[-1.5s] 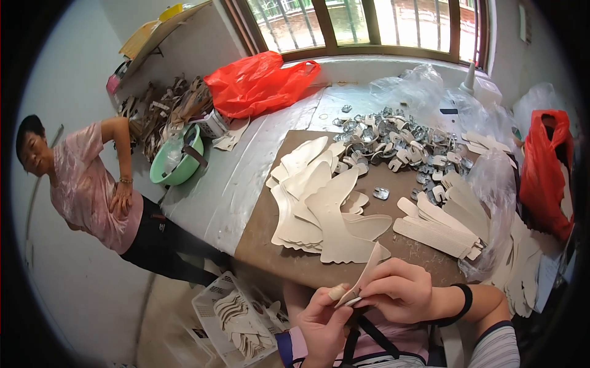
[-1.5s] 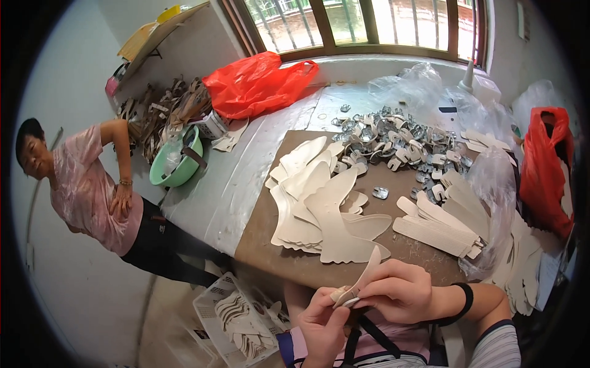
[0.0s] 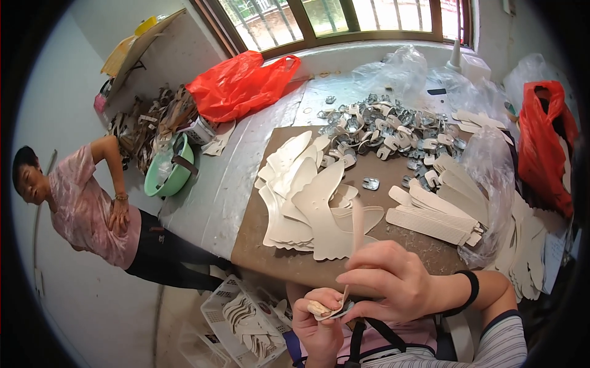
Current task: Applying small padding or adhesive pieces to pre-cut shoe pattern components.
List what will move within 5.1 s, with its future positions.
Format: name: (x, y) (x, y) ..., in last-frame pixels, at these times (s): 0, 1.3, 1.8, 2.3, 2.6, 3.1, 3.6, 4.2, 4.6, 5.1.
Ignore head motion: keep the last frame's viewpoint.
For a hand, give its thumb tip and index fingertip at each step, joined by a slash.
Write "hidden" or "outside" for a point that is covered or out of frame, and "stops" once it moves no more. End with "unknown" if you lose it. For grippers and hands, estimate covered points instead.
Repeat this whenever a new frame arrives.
cream shoe strap: (355, 248) (338, 304) (335, 294) (341, 309) (345, 296) (361, 306) (359, 267) (358, 280) (356, 278) (361, 282)
small metal buckle with cream cover: (339, 313) (341, 314) hidden hidden hidden hidden (371, 232) (364, 256) (369, 257) (370, 254)
cream wing-shaped shoe panel: (324, 218) (324, 218) (324, 218) (324, 218) (324, 218) (324, 218) (332, 217) (348, 247) stops
left hand: (329, 319)/(323, 310) (337, 309)/(330, 309) (337, 319)/(335, 323) (351, 318)/(336, 317) (351, 318)/(339, 319) (354, 312)/(344, 306) (322, 220)/(304, 208) (335, 281)/(338, 271) (338, 280)/(340, 268) (343, 281)/(345, 269)
right hand: (349, 303)/(356, 285) (350, 305)/(343, 291) (355, 309)/(347, 303) (356, 315)/(350, 305) (355, 314)/(349, 305) (361, 302)/(357, 297) (375, 234)/(371, 232) (366, 261)/(364, 258) (370, 260)/(367, 255) (373, 255)/(372, 252)

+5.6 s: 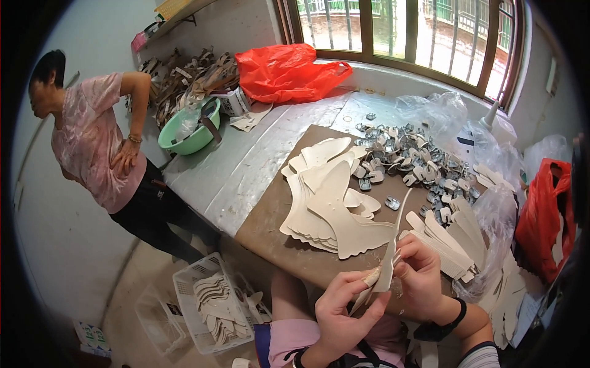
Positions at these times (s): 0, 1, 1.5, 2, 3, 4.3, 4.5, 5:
cream shoe strap: (363, 298) (421, 253) (423, 251) (411, 257) hidden hidden hidden (363, 309)
small metal buckle with cream cover: (396, 259) hidden hidden (357, 317) hidden hidden hidden hidden
cream wing-shaped shoe panel: (387, 262) (376, 306) (371, 307) (364, 286) (379, 318) (370, 325) (368, 325) (346, 305)
left hand: (382, 290)/(376, 278) (323, 312)/(359, 298) (342, 319)/(357, 301) (335, 300)/(340, 288) (367, 329)/(355, 318) (365, 336)/(358, 329) (360, 330)/(356, 332) (308, 298)/(303, 291)
right hand: (393, 267)/(395, 261) (377, 303)/(383, 295) (379, 309)/(381, 305) (378, 309)/(374, 307) (380, 319)/(383, 314) (388, 330)/(377, 333) (383, 329)/(375, 331) (381, 300)/(373, 294)

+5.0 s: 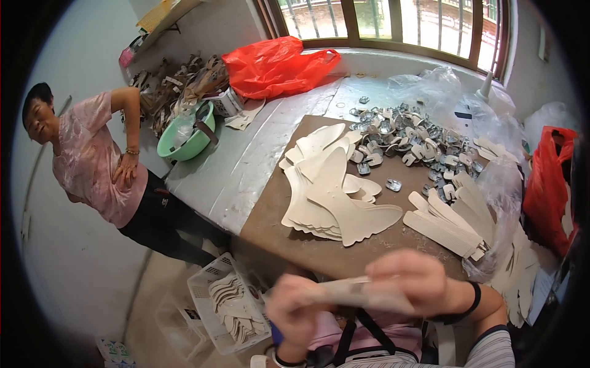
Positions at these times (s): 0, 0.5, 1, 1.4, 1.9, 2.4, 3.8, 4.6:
cream shoe strap: (369, 296) (269, 212) (272, 223) stops
cream wing-shaped shoe panel: (350, 293) (272, 203) (265, 212) stops
small metal buckle with cream cover: (394, 185) (395, 186) (453, 188) (447, 214) (384, 260) (382, 265) (369, 286) (361, 287)
cream shoe strap: hidden hidden (426, 223) (421, 232) (375, 262) (375, 263) (380, 262) (382, 256)
left hand: (314, 288)/(308, 282) (291, 209)/(272, 194) (416, 233)/(406, 221) (404, 231)/(396, 223) (363, 263)/(363, 248) (365, 264)/(364, 251) (358, 285)/(355, 277) (357, 289)/(356, 286)
right hand: (387, 285)/(377, 280) (400, 189)/(398, 182) (457, 195)/(454, 180) (455, 225)/(449, 199) (390, 266)/(387, 258) (392, 266)/(387, 262) (377, 287)/(382, 277) (372, 287)/(379, 269)

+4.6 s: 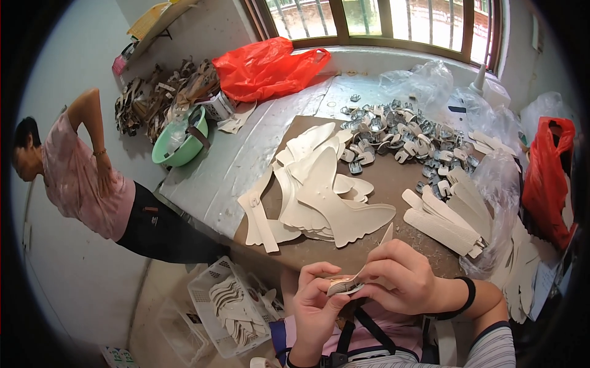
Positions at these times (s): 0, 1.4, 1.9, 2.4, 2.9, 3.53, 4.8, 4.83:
small metal buckle with cream cover: (350, 289) (346, 317) (352, 316) (348, 317) (364, 298) (385, 269) (374, 267) (376, 263)
cream shoe strap: (371, 258) (371, 277) (347, 306) (352, 289) (369, 283) (391, 275) (380, 275) (381, 272)
left hand: (346, 291)/(345, 288) (355, 321)/(334, 309) (358, 316)/(338, 312) (350, 310)/(345, 309) (372, 287)/(364, 280) (333, 201)/(313, 187) (324, 206)/(309, 193) (320, 206)/(308, 195)
right hand: (362, 289)/(368, 271) (360, 313)/(361, 304) (360, 310)/(358, 299) (366, 309)/(357, 307) (383, 283)/(381, 275) (397, 276)/(398, 270) (382, 283)/(380, 271) (383, 280)/(382, 267)

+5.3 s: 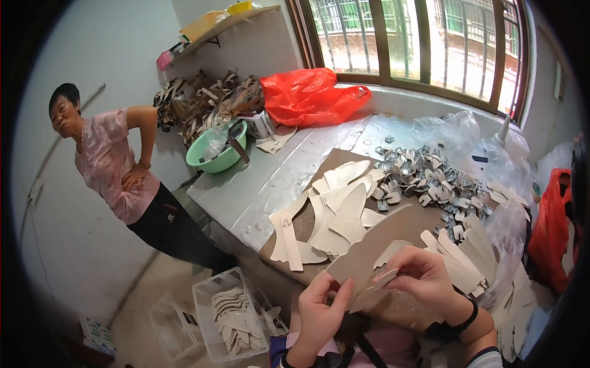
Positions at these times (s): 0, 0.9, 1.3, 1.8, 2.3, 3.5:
cream shoe strap: (371, 296) (371, 297) (413, 260) (408, 251) (399, 292) hidden
cream wing-shaped shoe panel: (361, 258) (383, 273) (357, 303) (368, 318) (382, 320) (391, 328)
left hand: (349, 281)/(349, 272) (372, 298)/(369, 286) (346, 318)/(338, 301) (354, 331)/(355, 311) (372, 323)/(363, 318) (387, 345)/(375, 332)
right hand: (390, 284)/(389, 271) (382, 290)/(386, 278) (369, 316)/(379, 307) (370, 304)/(385, 289) (378, 322)/(386, 312) (390, 337)/(387, 323)

